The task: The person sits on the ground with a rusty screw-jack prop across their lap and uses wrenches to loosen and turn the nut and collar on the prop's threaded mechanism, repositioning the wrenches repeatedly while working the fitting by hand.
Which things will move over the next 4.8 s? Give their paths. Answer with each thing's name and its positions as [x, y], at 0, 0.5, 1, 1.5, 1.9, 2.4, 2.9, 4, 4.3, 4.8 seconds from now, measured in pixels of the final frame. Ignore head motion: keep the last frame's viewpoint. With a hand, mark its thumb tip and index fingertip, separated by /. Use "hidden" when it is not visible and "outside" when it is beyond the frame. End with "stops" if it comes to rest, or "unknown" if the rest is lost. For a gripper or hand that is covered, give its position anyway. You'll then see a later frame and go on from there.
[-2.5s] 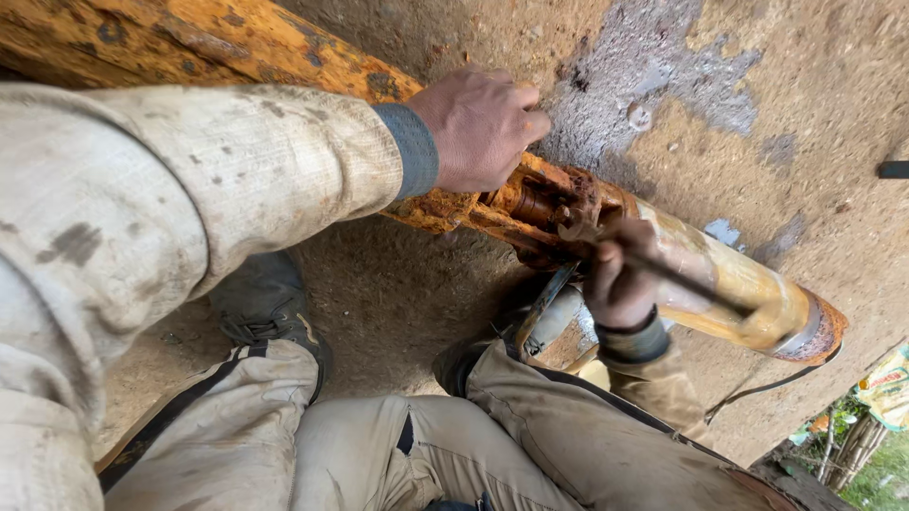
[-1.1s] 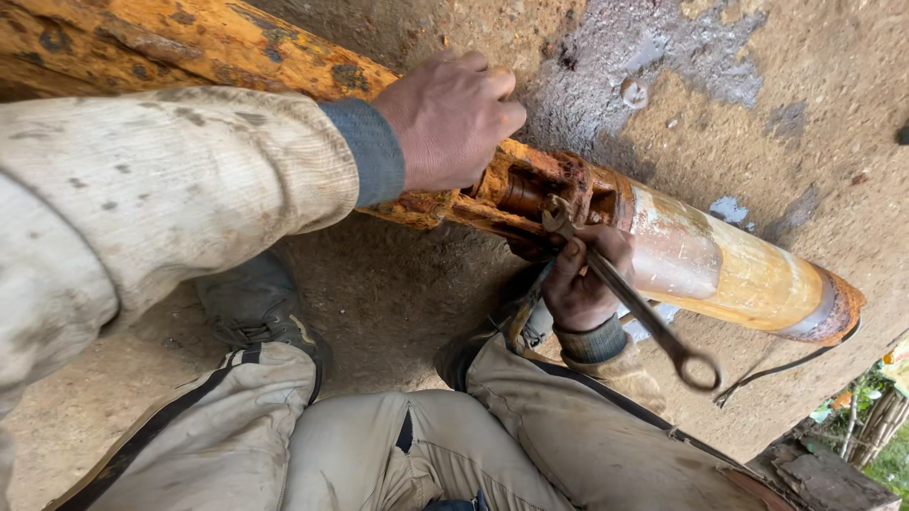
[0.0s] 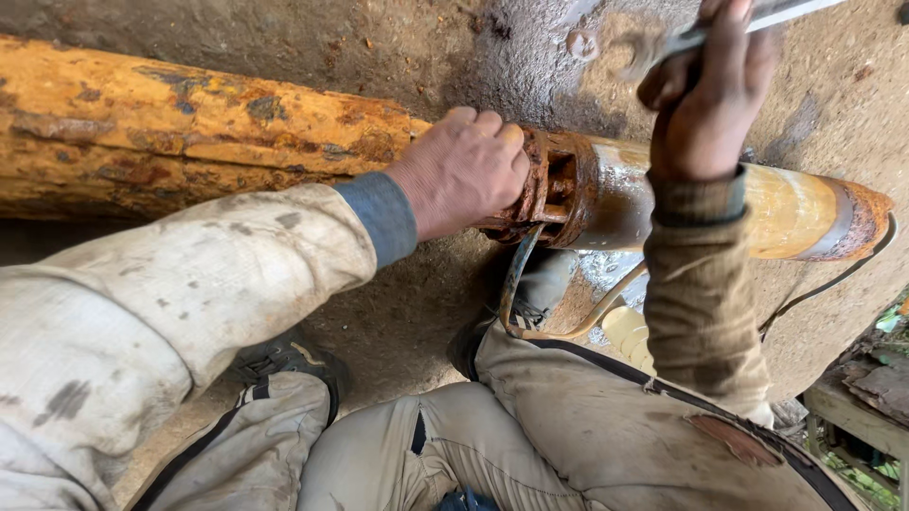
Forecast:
steel combination wrench: [739, 26] [709, 162] [699, 172] [703, 190] [709, 187] [716, 170] [707, 172] [698, 173] [694, 171] [691, 172]
left hand: [494, 174]/[484, 170] [505, 187]/[493, 186] [515, 181]/[504, 183] [515, 177]/[506, 176] [517, 179]/[514, 179] [507, 178]/[498, 180] [507, 189]/[500, 188] [507, 185]/[503, 184] [505, 180]/[503, 179] [500, 178]/[499, 178]
right hand: [724, 20]/[686, 37] [663, 159]/[654, 148] [627, 169]/[621, 161] [632, 178]/[627, 168] [651, 172]/[647, 161] [668, 151]/[658, 143] [657, 152]/[649, 143] [642, 153]/[636, 146] [642, 149]/[633, 143] [635, 151]/[629, 142]

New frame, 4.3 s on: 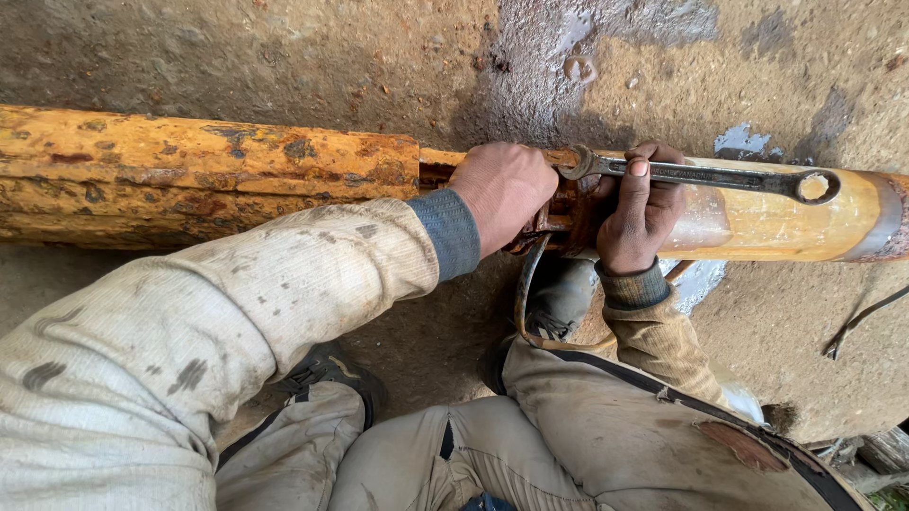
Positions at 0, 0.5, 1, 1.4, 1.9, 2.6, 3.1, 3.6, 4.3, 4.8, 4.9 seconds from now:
steel combination wrench: [696, 175] [693, 176] [694, 180] [788, 215] outside [598, 365] [715, 386] [592, 315] [564, 193] [556, 167] [569, 175]
long rusty orange cylindrical prop: [480, 196] [481, 196] [476, 193] [472, 204] [472, 217] [471, 196] [475, 215] [477, 252] [476, 247] [475, 250] [476, 255]
left hand: [516, 199]/[515, 198] [511, 198]/[510, 198] [481, 183]/[472, 186] [444, 251]/[430, 169] [438, 259]/[435, 174] [425, 238]/[423, 143] [438, 259]/[432, 172] [434, 262]/[449, 252] [452, 260]/[457, 255] [466, 273]/[455, 249] [494, 264]/[479, 219]
right hand: [641, 159]/[634, 154] [635, 161]/[629, 154] [632, 165]/[625, 158] [749, 199]/[735, 195] outside [583, 357]/[591, 359] [683, 361]/[662, 357] [569, 294]/[561, 287] [532, 182]/[542, 198] stops

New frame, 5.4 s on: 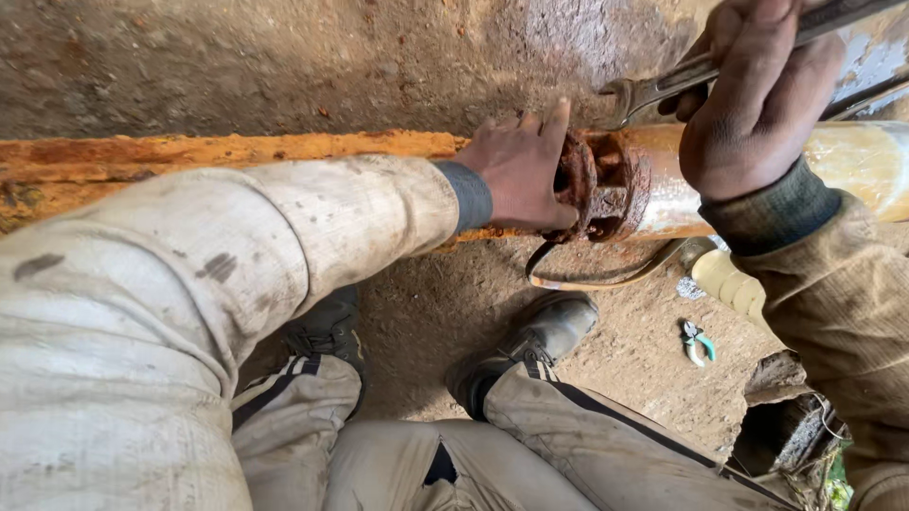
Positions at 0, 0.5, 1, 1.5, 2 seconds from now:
steel combination wrench: [760, 43] [683, 62] [665, 74] [687, 95] [650, 126]
left hand: [569, 214]/[556, 99] [468, 243]/[481, 124] [464, 241]/[479, 135] [487, 234]/[481, 140] [526, 224]/[527, 131]
right hand: [685, 55]/[649, 81] [647, 71]/[626, 97] [635, 68]/[631, 91] [631, 113]/[624, 129] [610, 99]/[605, 107]

